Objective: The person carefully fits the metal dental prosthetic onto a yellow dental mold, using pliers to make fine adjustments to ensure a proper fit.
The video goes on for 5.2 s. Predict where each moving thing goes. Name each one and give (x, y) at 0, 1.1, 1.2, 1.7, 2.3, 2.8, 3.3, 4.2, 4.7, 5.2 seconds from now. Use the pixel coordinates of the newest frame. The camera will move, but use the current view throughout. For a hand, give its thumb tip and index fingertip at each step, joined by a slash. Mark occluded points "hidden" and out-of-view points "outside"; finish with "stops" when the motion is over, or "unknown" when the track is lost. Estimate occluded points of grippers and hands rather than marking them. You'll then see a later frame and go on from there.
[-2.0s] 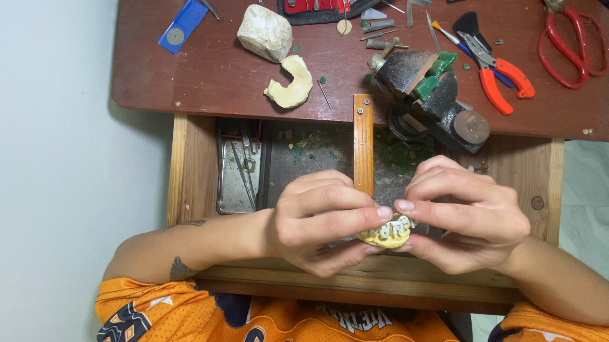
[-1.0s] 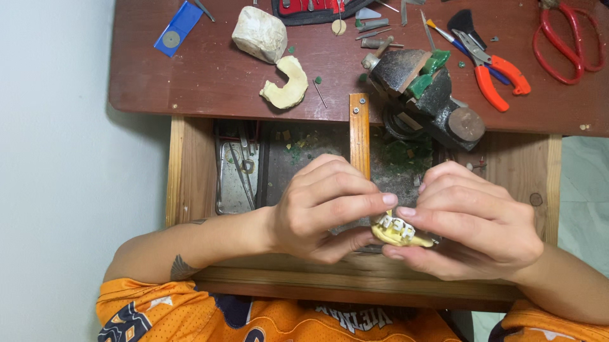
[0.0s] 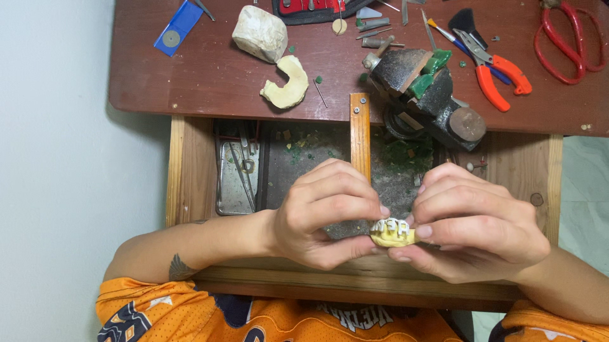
silver metal dental prosthetic: (391, 226) (383, 213) (379, 203) (387, 189) (374, 163) (369, 183) (358, 168) (349, 169) (351, 193) (350, 198)
yellow dental mold with teeth: (393, 238) (394, 226) (392, 213) (396, 197) (448, 179) (576, 69) (566, 67) (568, 69) stops
orange-handled pliers: (491, 69) (491, 69) (491, 69) (491, 69) (491, 69) (491, 69) (491, 69) (554, 76) (448, 192) (443, 194)
left hand: (383, 246)/(384, 215) (381, 244)/(377, 208) (381, 240)/(372, 200) (377, 211)/(383, 193) (361, 185)/(366, 161) (351, 187)/(360, 172) (355, 195)/(360, 158) (352, 187)/(351, 155) (361, 213)/(349, 185) (362, 212)/(353, 189)
right hand: (394, 251)/(420, 232) (392, 239)/(415, 212) (397, 238)/(414, 188) (383, 222)/(405, 177) (441, 197)/(474, 152) (557, 79)/(569, 51) (550, 64)/(564, 47) (529, 90)/(555, 88) (444, 204)/(469, 200) (433, 206)/(463, 207)

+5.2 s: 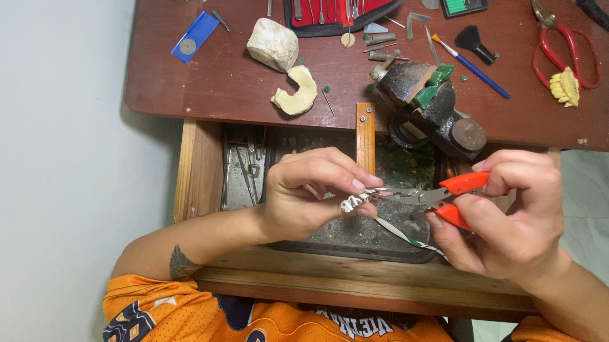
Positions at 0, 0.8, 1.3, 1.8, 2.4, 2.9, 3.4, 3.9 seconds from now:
silver metal dental prosthetic: (357, 200) (353, 204) (354, 204) (353, 199) (357, 186) (355, 187) (350, 193) (351, 192)
orange-handled pliers: (446, 197) (435, 211) (434, 218) (434, 200) (432, 202) (431, 205) (440, 198) (441, 196)
left hand: (368, 214)/(360, 192) (370, 222)/(353, 197) (371, 223)/(351, 198) (372, 216)/(354, 192) (374, 197)/(359, 177) (371, 197)/(360, 179) (371, 213)/(353, 183) (370, 210)/(355, 184)
right hand: (436, 211)/(464, 213) (424, 221)/(462, 225) (419, 227)/(457, 234) (420, 209)/(457, 218) (423, 210)/(460, 224) (420, 215)/(456, 226) (429, 208)/(465, 217) (432, 207)/(465, 215)

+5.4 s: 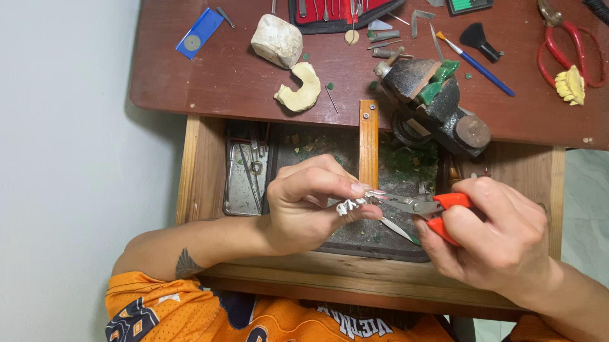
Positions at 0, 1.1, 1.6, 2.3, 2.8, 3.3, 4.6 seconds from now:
silver metal dental prosthetic: (357, 202) (362, 204) (361, 212) (361, 206) (360, 209) (360, 226) (367, 176)
orange-handled pliers: (436, 208) (447, 200) (447, 206) (451, 201) (544, 65) (505, 67) (499, 72)
left hand: (375, 219)/(358, 192) (379, 218)/(365, 197) (382, 223)/(365, 203) (381, 225)/(364, 197) (366, 236)/(352, 201) (370, 256)/(350, 214) (365, 189)/(364, 161)
right hand: (422, 220)/(465, 231) (437, 214)/(482, 221) (437, 221)/(477, 222) (433, 214)/(475, 217) (540, 77)/(549, 86) (502, 74)/(521, 74) (550, 92)/(568, 63)

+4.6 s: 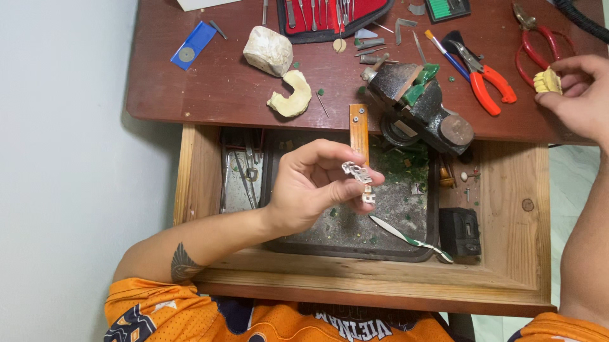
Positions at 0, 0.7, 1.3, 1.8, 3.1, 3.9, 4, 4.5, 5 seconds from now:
silver metal dental prosthetic: (361, 178) (368, 163) (373, 168) (372, 163) (378, 203) (384, 206) (383, 204) (384, 209) (385, 215)
yellow dental mold with teeth: (548, 83) (423, 167) (385, 165) (385, 167) (393, 197) (398, 200) (397, 199) (391, 191) (386, 193)
left hand: (359, 190)/(358, 164) (354, 193)/(365, 171) (366, 191)/(360, 166) (368, 190)/(360, 168) (372, 217)/(373, 198) (377, 222)/(379, 197) (377, 224)/(377, 195) (377, 219)/(381, 201) (375, 220)/(380, 205)
right hand: (535, 94)/(550, 67) (422, 207)/(434, 154) (388, 199)/(399, 153) (384, 203)/(400, 153) (392, 225)/(401, 209) (393, 221)/(418, 174) (393, 221)/(417, 172) (395, 216)/(408, 179) (398, 210)/(404, 190)

